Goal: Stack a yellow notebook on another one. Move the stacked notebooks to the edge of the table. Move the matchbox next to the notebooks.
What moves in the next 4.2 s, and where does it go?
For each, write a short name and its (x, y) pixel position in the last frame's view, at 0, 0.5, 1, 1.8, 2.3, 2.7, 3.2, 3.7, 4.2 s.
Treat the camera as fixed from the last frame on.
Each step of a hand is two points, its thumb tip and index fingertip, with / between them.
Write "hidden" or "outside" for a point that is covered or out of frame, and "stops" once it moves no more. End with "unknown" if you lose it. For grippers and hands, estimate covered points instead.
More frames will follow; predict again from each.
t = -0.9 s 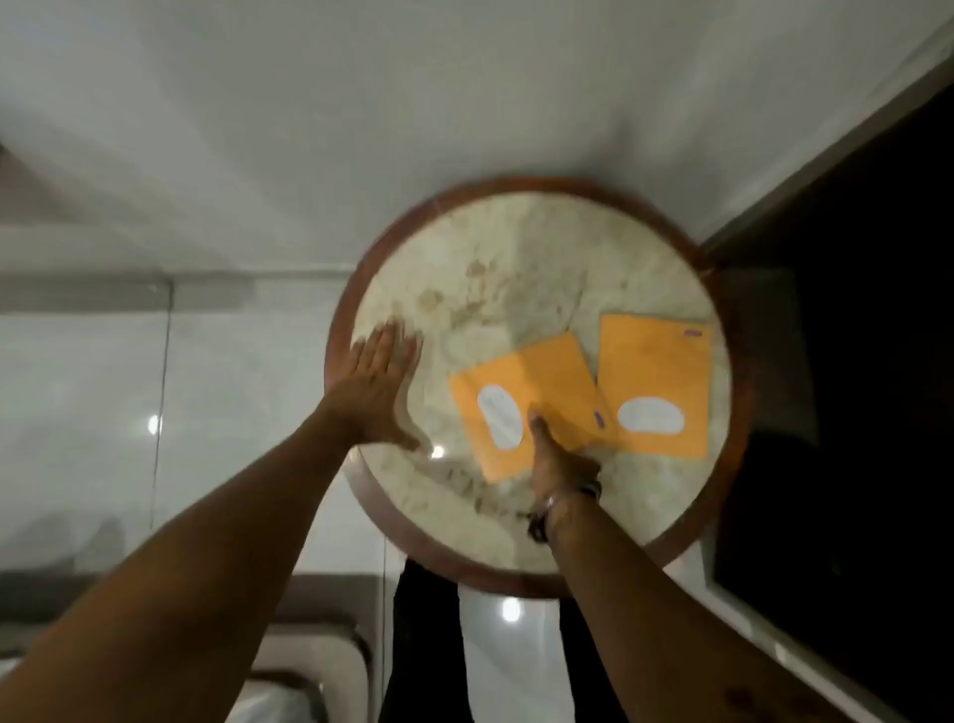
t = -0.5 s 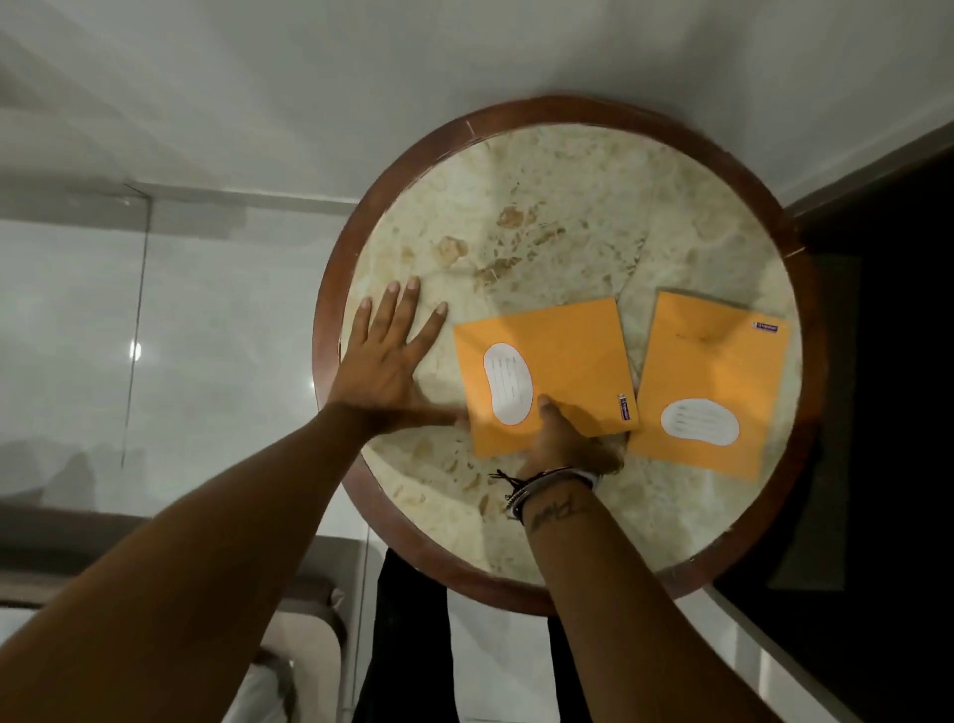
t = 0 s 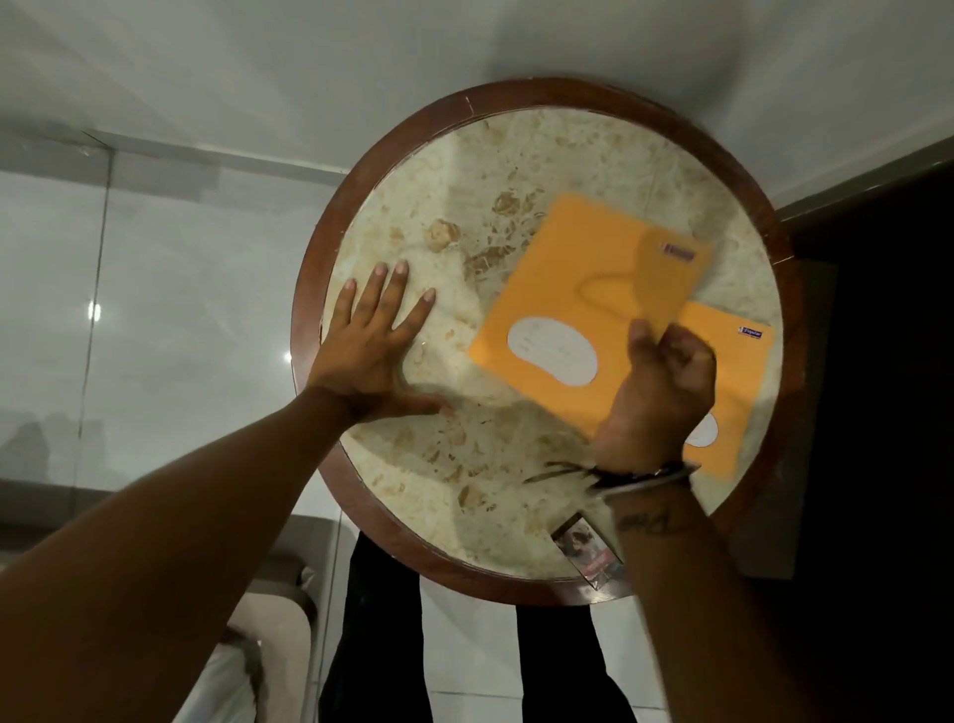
yellow notebook with white label: (590, 310) (557, 253) (557, 253) (557, 253) (557, 253) (554, 251) (602, 295) (685, 228) (708, 245)
yellow notebook with white label: (704, 385) (704, 385) (690, 389) (597, 257) (562, 251) (559, 251) (605, 318) (697, 227) (723, 247)
left hand: (455, 397)/(424, 282) (453, 397)/(426, 281) (453, 394)/(425, 282) (455, 392)/(426, 282) (453, 392)/(424, 284) (542, 182)/(489, 222) (561, 322)/(532, 281) (670, 220)/(622, 230) (679, 221)/(607, 215)
right hand: (630, 317)/(648, 314) (614, 253)/(636, 238) (662, 370)/(748, 395) (648, 238)/(644, 231) (607, 244)/(625, 248) (587, 220)/(610, 244) (622, 328)/(662, 310) (733, 229)/(730, 240) (776, 257)/(788, 265)

